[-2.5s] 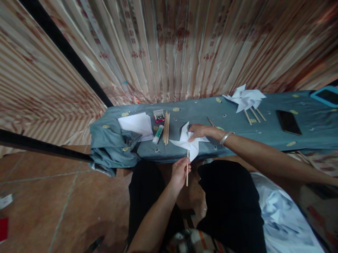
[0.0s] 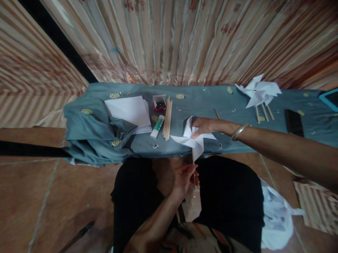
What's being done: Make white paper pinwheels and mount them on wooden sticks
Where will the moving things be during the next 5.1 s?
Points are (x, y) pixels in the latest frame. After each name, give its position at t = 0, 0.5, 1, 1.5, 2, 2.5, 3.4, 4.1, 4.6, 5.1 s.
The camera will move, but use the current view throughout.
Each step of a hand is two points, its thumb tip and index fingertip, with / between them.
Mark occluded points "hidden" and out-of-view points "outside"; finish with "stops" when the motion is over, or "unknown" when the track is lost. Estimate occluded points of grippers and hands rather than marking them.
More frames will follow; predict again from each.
white paper pinwheel on wooden stick: (192, 138) (193, 139) (197, 136) (211, 110) (220, 93) (220, 96) (216, 97) (222, 106) (221, 106) (224, 105)
left hand: (198, 165)/(199, 167) (197, 167)/(197, 168) (199, 168)/(198, 167) (213, 148)/(208, 147) (219, 126)/(214, 128) (218, 127)/(213, 128) (213, 127)/(208, 129) (217, 134)/(212, 137) (216, 135)/(211, 136) (219, 134)/(213, 133)
right hand: (192, 139)/(194, 136) (191, 139)/(195, 135) (191, 123)/(202, 130) (253, 109)/(245, 101) (228, 113)/(219, 115) (224, 115)/(223, 113) (243, 112)/(235, 119) (243, 108)/(240, 110) (240, 109)/(240, 110) (239, 109)/(236, 111)

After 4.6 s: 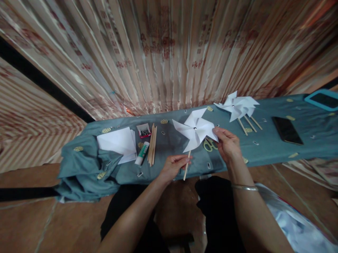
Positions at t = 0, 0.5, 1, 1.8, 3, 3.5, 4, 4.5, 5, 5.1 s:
right hand: (212, 130)/(215, 130) (211, 130)/(212, 131) (210, 130)/(211, 132) (201, 136)/(200, 136) (205, 135)/(204, 139) (202, 137)/(203, 145) (197, 139)/(197, 144) (197, 140)/(197, 148) (214, 132)/(214, 129) (212, 132)/(212, 130)

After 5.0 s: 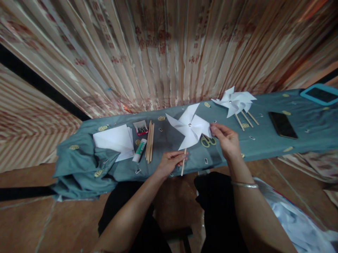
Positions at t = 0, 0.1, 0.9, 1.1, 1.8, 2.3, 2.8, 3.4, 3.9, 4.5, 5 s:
white paper pinwheel on wooden stick: (190, 126) (189, 126) (185, 123) (184, 123) (182, 122) (182, 122) (183, 123) (187, 124) (187, 125) (183, 124) (182, 123)
right hand: (210, 127)/(210, 125) (209, 128)/(209, 126) (200, 133)/(203, 131) (198, 135)/(201, 133) (193, 137)/(194, 138) (189, 140)/(191, 141) (185, 142)/(187, 144) (209, 126)/(210, 125) (202, 130)/(205, 127) (198, 133)/(201, 132) (195, 134)/(197, 135)

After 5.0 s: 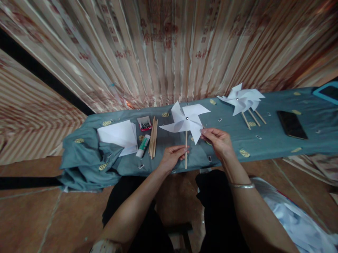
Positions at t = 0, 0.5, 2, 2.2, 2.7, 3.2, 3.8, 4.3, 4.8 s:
right hand: (200, 131)/(202, 132) (197, 133)/(199, 134) (189, 137)/(189, 140) (188, 137)/(189, 141) (210, 125)/(212, 124) (203, 127)/(205, 127) (200, 129)/(202, 132) (193, 133)/(195, 137) (189, 136)/(191, 139)

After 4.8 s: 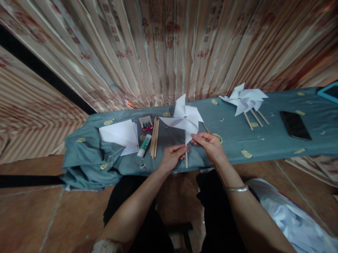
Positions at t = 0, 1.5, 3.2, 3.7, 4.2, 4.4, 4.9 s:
white paper pinwheel on wooden stick: (186, 119) (195, 118) (233, 102) stops
left hand: (191, 147)/(190, 146) (198, 147)/(197, 146) (211, 166)/(215, 163) (194, 178)/(196, 182) (168, 198)/(172, 198) (161, 203)/(167, 201) (168, 198)/(172, 193)
right hand: (191, 136)/(193, 139) (190, 143)/(193, 146) (230, 122)/(231, 122) (140, 218)/(136, 216) (98, 252)/(102, 240) (130, 153)/(133, 150) (134, 147)/(136, 146)

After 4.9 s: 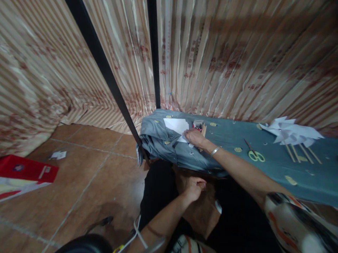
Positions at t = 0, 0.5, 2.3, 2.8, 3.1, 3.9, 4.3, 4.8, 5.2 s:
white square paper sheet: (176, 126) (177, 125) (180, 127) (179, 125) (178, 125) (198, 105) (243, 118) (223, 148) (226, 151)
left hand: (204, 184)/(207, 183) (211, 184)/(213, 182) (234, 192)/(237, 190) (234, 192)/(237, 189) (234, 191)/(236, 188) (229, 186)/(233, 184) (226, 183)/(230, 181) (219, 170)/(222, 159) (219, 158)/(223, 154)

